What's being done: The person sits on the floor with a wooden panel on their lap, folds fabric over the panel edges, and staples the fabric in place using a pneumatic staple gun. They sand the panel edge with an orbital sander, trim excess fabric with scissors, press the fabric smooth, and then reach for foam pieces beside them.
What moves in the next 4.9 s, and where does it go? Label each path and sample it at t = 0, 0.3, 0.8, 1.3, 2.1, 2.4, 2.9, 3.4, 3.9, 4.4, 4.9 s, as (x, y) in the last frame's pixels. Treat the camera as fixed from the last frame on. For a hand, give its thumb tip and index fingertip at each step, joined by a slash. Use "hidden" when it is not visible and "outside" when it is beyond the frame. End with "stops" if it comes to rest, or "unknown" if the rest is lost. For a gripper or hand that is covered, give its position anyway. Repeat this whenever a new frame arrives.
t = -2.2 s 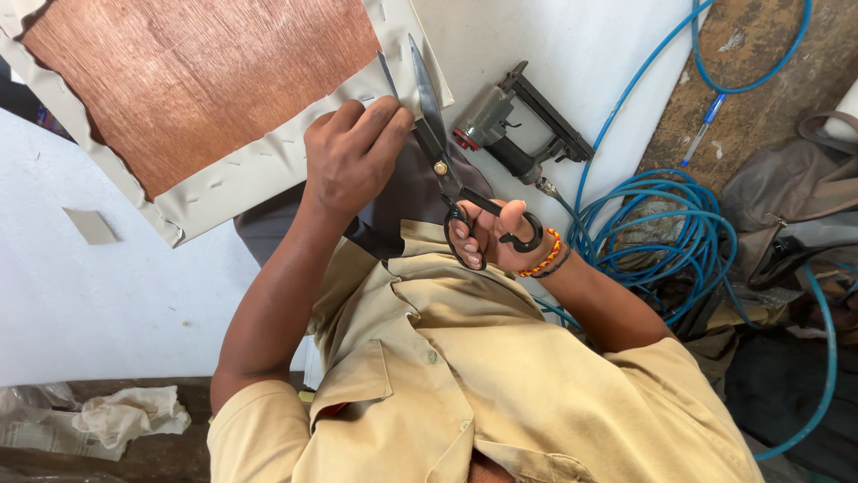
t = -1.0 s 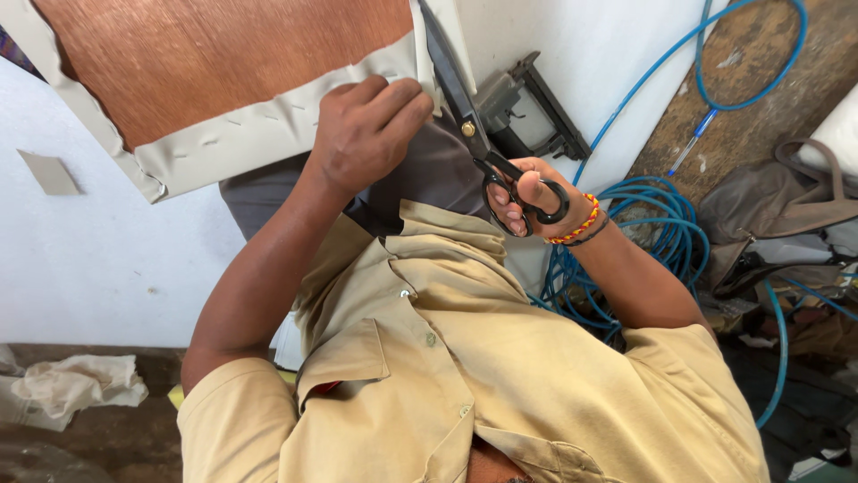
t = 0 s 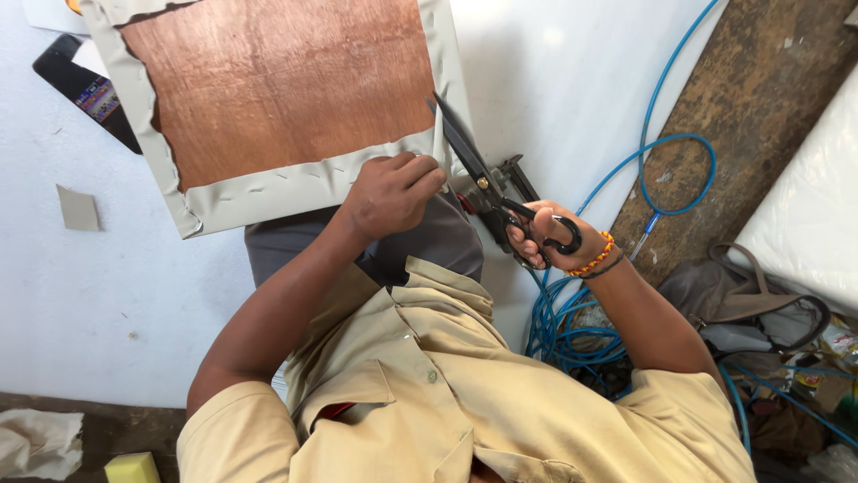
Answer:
fabric-covered wooden panel: (279, 83) (279, 80) (289, 68) (289, 68) (291, 64) outside (342, 144) (342, 151) (347, 151) (339, 150) (333, 172)
black tailor scissors: (484, 184) (484, 166) (531, 114) (532, 54) (513, 47) stops
narrow fabric offcut strip: (438, 137) (439, 134) (402, 153) (161, 136) outside stops
left hand: (428, 185)/(437, 179) (427, 187)/(435, 181) (402, 153)/(394, 148) outside (127, 90)/(164, 110) outside (144, 136)/(175, 118) (215, 150)/(168, 136) (169, 140)/(196, 133) (113, 60)/(165, 58) (71, 111)/(81, 108)
right hand: (555, 212)/(521, 238) (561, 184)/(521, 222) (538, 160)/(534, 174) (494, 87)/(529, 106) (455, 30)/(447, 32) outside (508, 108)/(482, 77) (425, 186)/(446, 126) (465, 2)/(452, 34) outside (549, 4)/(522, 24)

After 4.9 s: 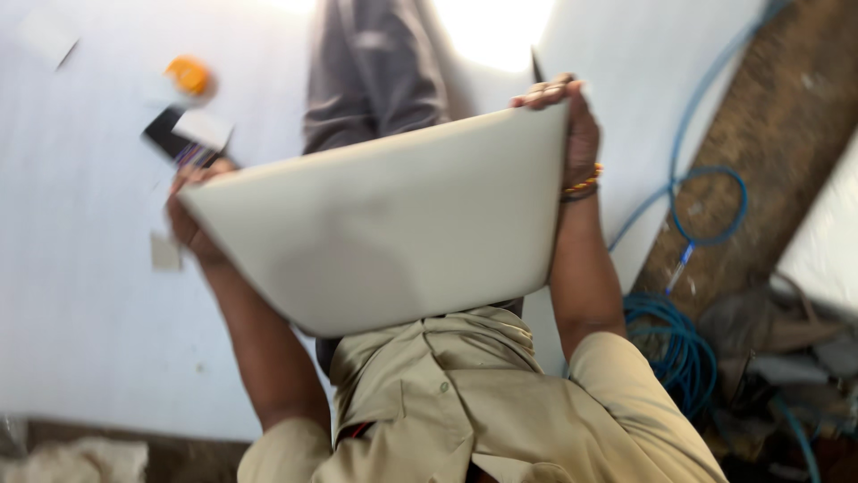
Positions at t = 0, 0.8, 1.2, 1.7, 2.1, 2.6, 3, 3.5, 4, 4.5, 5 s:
fabric-covered wooden panel: (395, 221) (406, 266) (419, 265) (433, 255) (429, 270) (424, 278) (427, 257) (407, 213) (406, 244) (386, 210) (377, 171)
left hand: (183, 178)/(191, 175) (125, 255)/(146, 248) (148, 240)/(174, 239) (175, 245)/(195, 239) (176, 276)/(192, 273) (179, 280)/(205, 281) (192, 247)/(230, 228) (276, 234)/(277, 223) (303, 292)/(272, 278) (276, 285)/(259, 274) (184, 259)/(222, 237)
right hand: (582, 77)/(559, 94) (618, 162)/(590, 182) (640, 154)/(621, 169) (676, 152)/(651, 153) (677, 186)/(657, 190) (669, 196)/(651, 198) (643, 168)/(622, 166) (517, 159)/(519, 136) (489, 259)/(510, 214) (505, 220)/(525, 183) (514, 198)/(519, 163)

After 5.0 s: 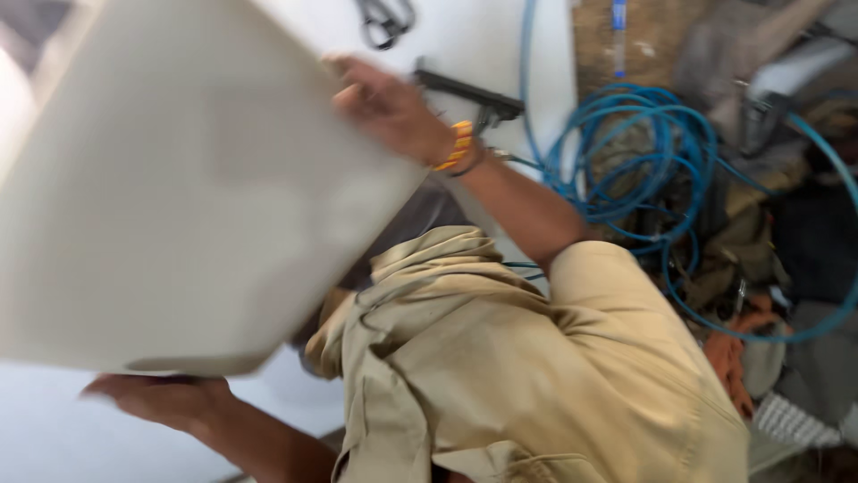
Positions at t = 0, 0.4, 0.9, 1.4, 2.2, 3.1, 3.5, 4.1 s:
fabric-covered wooden panel: (188, 188) (251, 217) (267, 217) (244, 209) (281, 202) (280, 195) (271, 165) outside
left hand: (86, 398)/(124, 344) outside outside (1, 403)/(24, 334) (83, 353)/(85, 295) (130, 297)/(124, 263) (17, 312)/(76, 231) (131, 233)/(130, 218)
right hand: (345, 109)/(333, 58) outside outside (386, 22)/(356, 4) (459, 37)/(403, 3) (368, 79)/(361, 14) (404, 91)/(387, 57) outside

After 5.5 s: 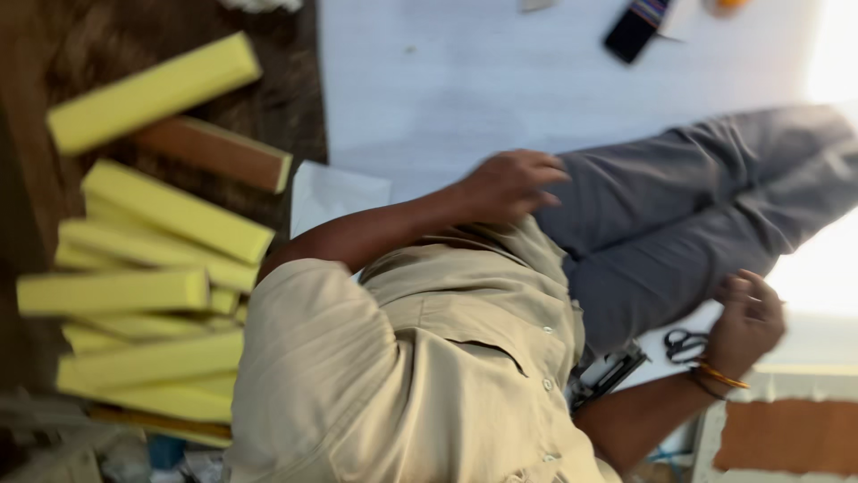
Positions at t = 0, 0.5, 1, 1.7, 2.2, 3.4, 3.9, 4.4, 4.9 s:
bunch of beige fabric pieces: (335, 199) (335, 199) (335, 199) (335, 199) (335, 199) (335, 199) (300, 278) (312, 270) (319, 270)
left hand: (555, 210)/(565, 184) (224, 180)/(218, 178) (309, 199)/(294, 192) (329, 238)/(336, 204) (338, 239)/(350, 200) (351, 359)/(305, 317) (304, 344)/(307, 335) (334, 285)/(324, 267) (345, 322)/(345, 301)
right hand: (742, 278)/(742, 272) (767, 198)/(834, 191) (769, 217)/(842, 226) (763, 286)/(776, 310) (757, 342)/(804, 338) (774, 373)/(778, 376) (769, 362)/(796, 356) (755, 352)/(745, 361) (747, 350)/(735, 360)

